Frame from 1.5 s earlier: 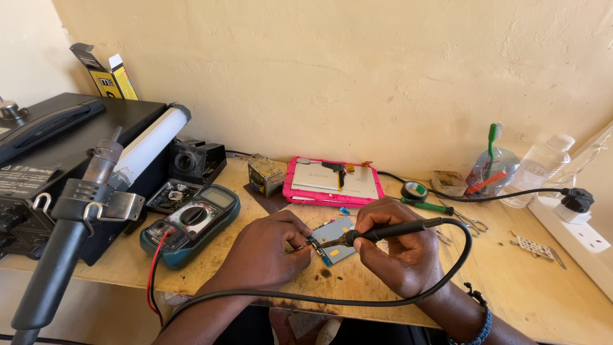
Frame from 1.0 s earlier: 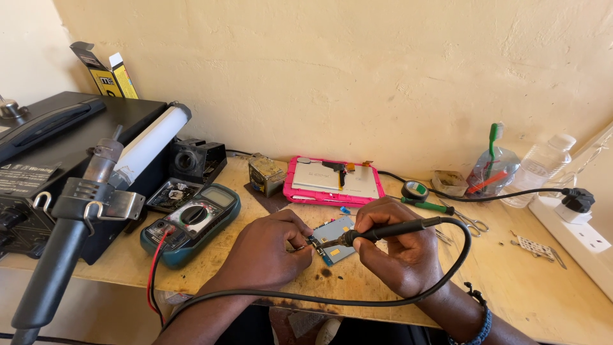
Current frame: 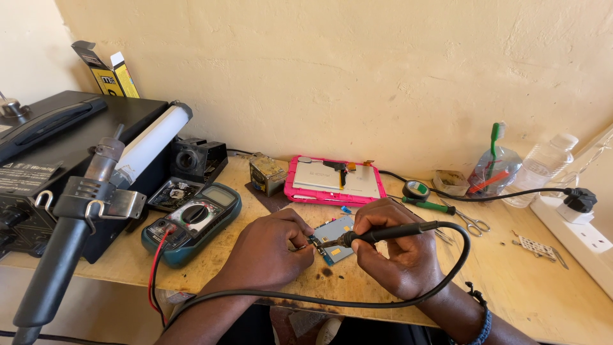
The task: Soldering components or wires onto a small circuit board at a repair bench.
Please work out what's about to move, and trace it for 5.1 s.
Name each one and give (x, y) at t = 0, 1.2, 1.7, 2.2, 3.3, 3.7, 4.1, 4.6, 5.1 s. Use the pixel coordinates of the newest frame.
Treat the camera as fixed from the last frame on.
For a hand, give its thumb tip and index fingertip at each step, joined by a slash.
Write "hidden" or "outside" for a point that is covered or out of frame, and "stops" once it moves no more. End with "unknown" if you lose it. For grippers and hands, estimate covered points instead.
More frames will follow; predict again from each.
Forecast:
black soldering iron: (383, 234) (388, 232) (392, 211) (420, 144) (414, 160) (389, 195) (379, 206) (374, 208) (371, 211)
small blue circuit board: (336, 240) (336, 240) (336, 240) (336, 240) (322, 204) (313, 189) (316, 193) stops
left hand: (308, 249)/(306, 258) (304, 252)/(298, 261) (289, 206)/(286, 209) (293, 210)/(303, 202) (320, 190)/(312, 197) (308, 186)/(305, 182) (312, 192)/(309, 189) stops
right hand: (355, 240)/(360, 232) (366, 236)/(371, 230) (374, 211)/(382, 204) (404, 148)/(406, 140) (398, 165)/(408, 157) (364, 203)/(372, 197) (348, 214)/(350, 209) (346, 217)/(346, 212) (347, 221)/(344, 217)

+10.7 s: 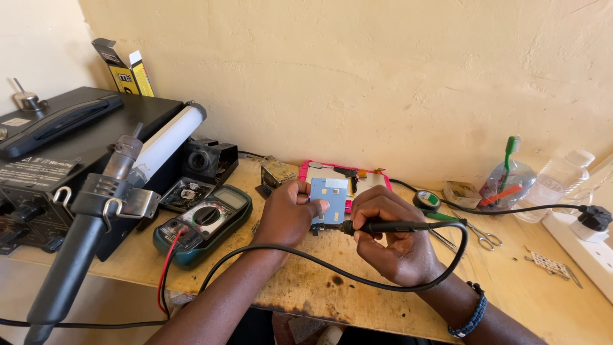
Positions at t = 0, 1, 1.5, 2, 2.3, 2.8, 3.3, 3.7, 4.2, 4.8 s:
black soldering iron: (381, 227) (377, 231) (374, 233) (420, 182) (409, 186) (395, 193) (389, 195) (397, 190) (410, 184) (411, 185)
small blue circuit board: (329, 202) (328, 202) (328, 203) (328, 192) (345, 219) (344, 217) (354, 247) (368, 243) (366, 242) (366, 248)
left hand: (324, 203)/(321, 193) (324, 202)/(322, 194) (324, 203)/(323, 195) (331, 191)/(324, 182) (352, 209)/(351, 194) (345, 202)/(333, 186) (358, 227)/(360, 211) (345, 216)/(359, 200) (331, 201)/(353, 198) (331, 207)/(353, 201)
right hand: (361, 234)/(360, 231) (356, 237)/(351, 234) (357, 238)/(351, 237) (400, 172)/(404, 166) (385, 181)/(380, 167) (369, 197)/(371, 187) (362, 204)/(363, 191) (373, 202)/(376, 186) (386, 203)/(394, 180) (387, 205)/(395, 181)

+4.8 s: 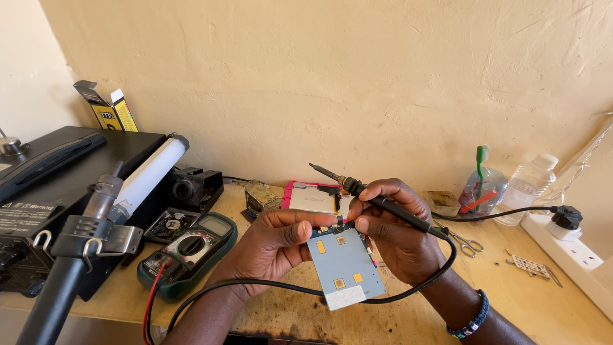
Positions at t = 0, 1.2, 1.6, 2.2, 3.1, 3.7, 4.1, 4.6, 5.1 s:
black soldering iron: (381, 202) (376, 206) (372, 200) (383, 196) (374, 208) (375, 207) (374, 204) (372, 207) (371, 209)
small blue circuit board: (345, 266) (344, 270) (335, 249) (310, 239) stops
left hand: (308, 228)/(331, 220) (312, 233)/(332, 223) (314, 237)/(326, 210) (298, 229)/(300, 208) stops
right hand: (361, 223)/(367, 200) (355, 226)/(360, 205) (354, 206)/(350, 194) (376, 190)/(361, 200) (350, 208)/(353, 208) (355, 214)/(356, 203) (358, 213)/(362, 203) (355, 216)/(358, 210) (354, 218)/(356, 212)

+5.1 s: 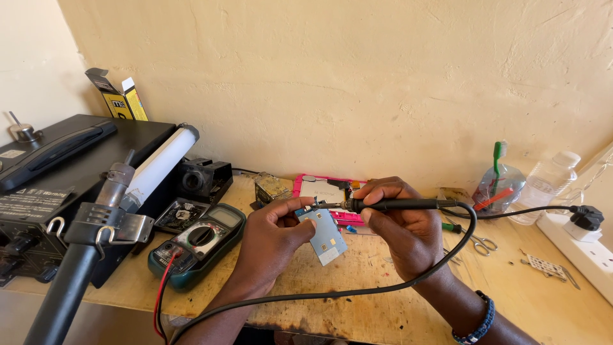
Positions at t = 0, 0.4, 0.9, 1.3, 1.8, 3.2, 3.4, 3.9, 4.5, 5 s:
black soldering iron: (385, 204) (384, 204) (383, 204) (385, 203) (386, 203) (389, 209) (391, 207) (406, 208) (400, 212) (381, 217)
small blue circuit board: (322, 235) (322, 235) (323, 237) (323, 238) (323, 238) (323, 235) (323, 235) (311, 238) (310, 239) (315, 241)
left hand: (313, 226)/(314, 202) (314, 226)/(315, 201) (316, 227)/(317, 203) (315, 227)/(318, 203) (316, 227)/(319, 201) (310, 223)/(316, 202) (307, 220)/(316, 209) (296, 224)/(310, 208) (299, 223)/(311, 211) (304, 224)/(316, 209)
right hand: (367, 213)/(369, 207) (367, 212)/(369, 207) (367, 213)/(368, 206) (369, 211)/(369, 206) (370, 212)/(371, 206) (373, 217)/(375, 214) (375, 215)/(377, 210) (387, 218)/(390, 209) (381, 222)/(384, 215) (361, 224)/(364, 223)

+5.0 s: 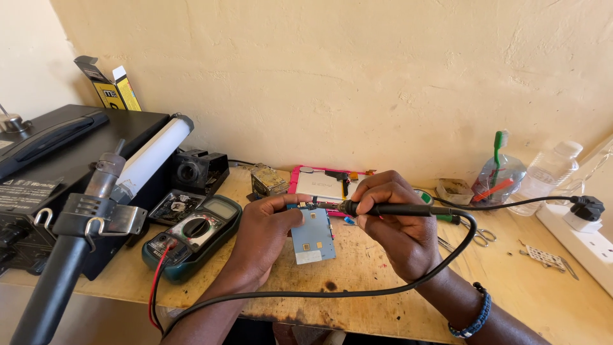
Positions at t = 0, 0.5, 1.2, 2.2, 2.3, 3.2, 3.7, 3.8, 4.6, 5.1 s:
black soldering iron: (379, 208) (379, 209) (378, 209) (376, 209) (378, 208) (382, 209) (397, 201) (395, 200) (372, 211) (368, 213)
small blue circuit board: (312, 233) (313, 234) (313, 234) (314, 234) (314, 234) (313, 234) (314, 233) (313, 232) (314, 249) (313, 252)
left hand: (301, 215)/(313, 200) (302, 215)/(314, 201) (302, 217)/(314, 201) (302, 217)/(315, 201) (302, 217)/(315, 201) (304, 222)/(316, 199) (301, 218)/(314, 195) (300, 218)/(313, 194) (304, 224)/(324, 207) (305, 226)/(325, 209)
right hand: (359, 215)/(362, 214) (358, 215)/(361, 214) (358, 217)/(359, 215) (358, 216)/(360, 214) (358, 216)/(360, 214) (361, 213)/(365, 212) (373, 200)/(377, 201) (373, 199)/(374, 199) (351, 212)/(344, 200) (352, 215)/(343, 205)

